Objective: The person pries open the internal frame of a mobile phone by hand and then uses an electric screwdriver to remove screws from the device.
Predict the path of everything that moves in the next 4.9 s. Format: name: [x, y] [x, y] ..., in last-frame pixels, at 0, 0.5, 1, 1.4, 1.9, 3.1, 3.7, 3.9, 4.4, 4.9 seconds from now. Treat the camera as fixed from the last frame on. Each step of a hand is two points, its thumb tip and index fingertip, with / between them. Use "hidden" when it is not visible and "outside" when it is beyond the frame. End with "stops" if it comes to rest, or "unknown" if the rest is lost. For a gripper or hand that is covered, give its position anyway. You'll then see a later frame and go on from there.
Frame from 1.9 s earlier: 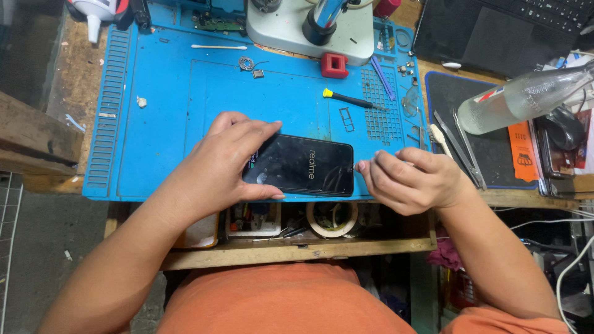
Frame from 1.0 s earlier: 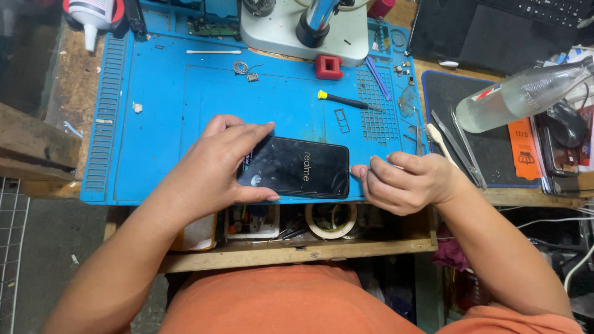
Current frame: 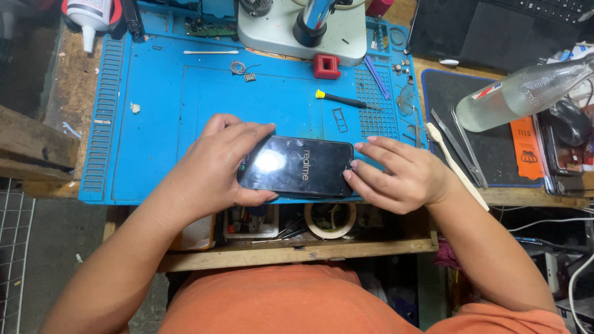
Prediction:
black realme phone screen: [297, 167] [299, 159] [294, 151] [266, 136] [281, 132] [271, 126] [291, 131] [292, 130] [273, 128] [266, 142]
left hand: [269, 198]/[271, 128] [273, 193]/[271, 128] [249, 170]/[240, 88] [187, 129]/[167, 79] [254, 191]/[266, 103] [257, 194]/[264, 108] [258, 195]/[265, 108] [257, 194]/[267, 110] [254, 194]/[264, 111] [254, 195]/[259, 110]
right hand: [359, 175]/[350, 170] [361, 194]/[392, 120] [309, 198]/[350, 75] [260, 199]/[311, 41] [270, 210]/[322, 54] [332, 157]/[318, 151] [352, 178]/[330, 154] [349, 180]/[331, 155] [339, 166]/[326, 162] [274, 192]/[285, 181]

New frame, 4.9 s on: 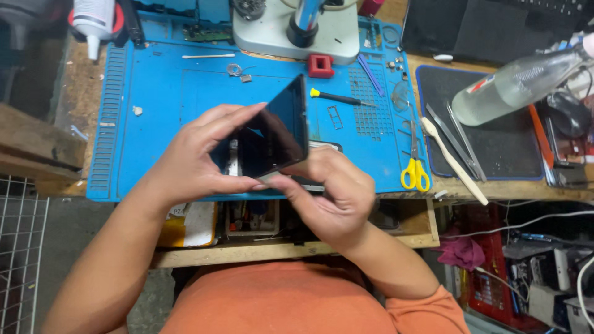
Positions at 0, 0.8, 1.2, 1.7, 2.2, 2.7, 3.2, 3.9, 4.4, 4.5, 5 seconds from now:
black realme phone screen: [269, 135] [289, 132] [293, 133] [294, 131] [293, 130] [291, 132] [289, 135] [292, 129] stops
roll of masking tape: [333, 213] [333, 213] [333, 213] [333, 213] [333, 213] [333, 213] [333, 213] [333, 213] [325, 211] [317, 210] [322, 211]
dark spare phone: [568, 148] [568, 148] [568, 148] [568, 148] [575, 139] [582, 154] stops
left hand: [259, 187]/[262, 104] [271, 183]/[266, 105] [274, 180]/[274, 102] [274, 175]/[281, 99] [273, 177]/[280, 99] [272, 181]/[275, 102] stops
right hand: [277, 181]/[287, 170] [311, 170]/[314, 170] [312, 174]/[316, 173] [454, 172]/[472, 162] [559, 152]/[587, 141] [546, 171]/[534, 181] [466, 183]/[482, 174] [381, 232]/[376, 211] [355, 210]/[345, 188] [357, 213]/[342, 190] [345, 186]/[345, 171]

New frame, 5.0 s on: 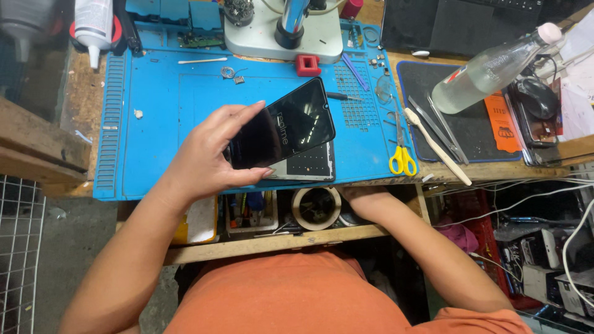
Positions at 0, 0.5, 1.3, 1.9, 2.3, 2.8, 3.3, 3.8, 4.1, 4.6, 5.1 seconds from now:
black electric screwdriver with long bit: hidden [349, 204] [408, 192] [369, 208] [376, 203] [376, 165] [373, 136] [361, 133] stops
roll of masking tape: [316, 207] [324, 208] [306, 198] stops
left hand: [267, 175]/[263, 102] [266, 175]/[261, 102] [265, 174]/[262, 101] [268, 175]/[267, 102] [270, 175]/[267, 102] [267, 175]/[274, 108] stops
right hand: [335, 181]/[333, 166] [355, 213]/[344, 184] [414, 215]/[409, 181] [376, 219]/[361, 192] [372, 220]/[375, 179] [373, 173]/[348, 167] [372, 149]/[347, 149] [361, 142]/[336, 145] stops

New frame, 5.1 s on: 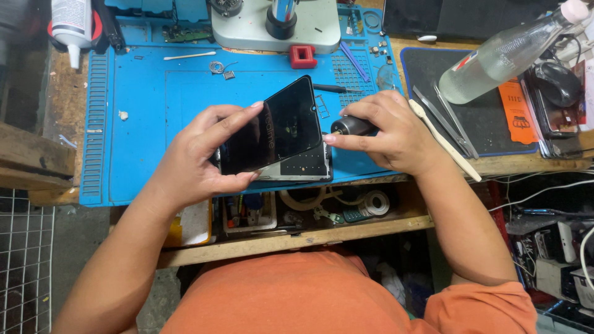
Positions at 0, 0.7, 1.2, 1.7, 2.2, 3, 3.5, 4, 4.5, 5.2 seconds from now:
black electric screwdriver with long bit: [354, 127] [357, 125] [366, 124] [368, 122] [380, 119] [374, 121] [386, 118] [390, 117] [407, 122] [369, 195]
right hand: [359, 139]/[329, 142] [359, 140]/[333, 142] [369, 138]/[343, 138] [368, 136]/[346, 138] [378, 134]/[358, 135] [372, 136]/[353, 138] [381, 134]/[365, 134] [386, 131]/[370, 132] [393, 138]/[404, 110] [360, 208]/[368, 169]

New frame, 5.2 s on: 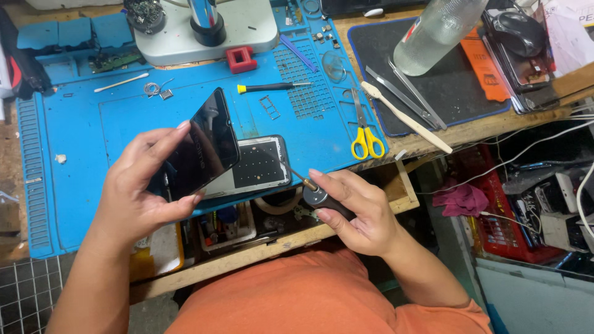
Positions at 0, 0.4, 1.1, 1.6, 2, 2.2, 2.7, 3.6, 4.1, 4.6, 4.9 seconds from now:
black electric screwdriver with long bit: [322, 199] [320, 199] [320, 200] [320, 202] [322, 205] [321, 205] [321, 206] [304, 213] [298, 216] [306, 214] [291, 220]
right hand: [317, 213]/[314, 173] [316, 212]/[310, 177] [317, 214]/[309, 181] [317, 216]/[309, 183] [318, 220]/[310, 187] [319, 219]/[311, 186] [318, 221]/[310, 189] [307, 224]/[293, 199] [301, 227]/[286, 202] [305, 224]/[293, 201] [295, 231]/[278, 207]

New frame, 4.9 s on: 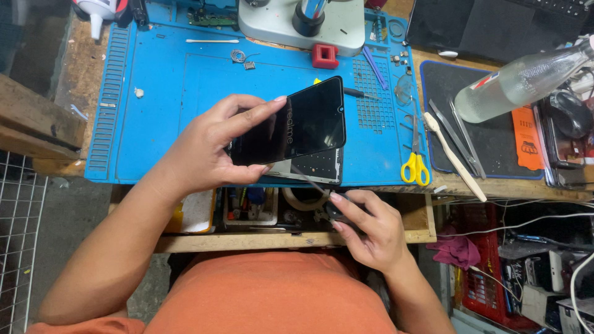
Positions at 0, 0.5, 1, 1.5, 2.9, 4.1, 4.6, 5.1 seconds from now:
black realme phone screen: [288, 125] [289, 125] [290, 125] [290, 124] [291, 131] [295, 139] [306, 133] [305, 138]
black electric screwdriver with long bit: [340, 211] [344, 211] [371, 196] [393, 161] [362, 131] [340, 202] [354, 216] [347, 205]
left hand: [263, 171]/[282, 101] [263, 170]/[282, 102] [264, 172]/[283, 102] [263, 170]/[284, 102] [259, 172]/[285, 100] [271, 181]/[284, 102] [297, 169]/[303, 117] [296, 170]/[301, 121]
right hand: [336, 222]/[334, 194] [340, 222]/[338, 197] [359, 209]/[348, 189] [397, 173]/[363, 164] [364, 150]/[343, 145] [340, 215]/[339, 178] [352, 226]/[350, 198] [342, 217]/[328, 196]

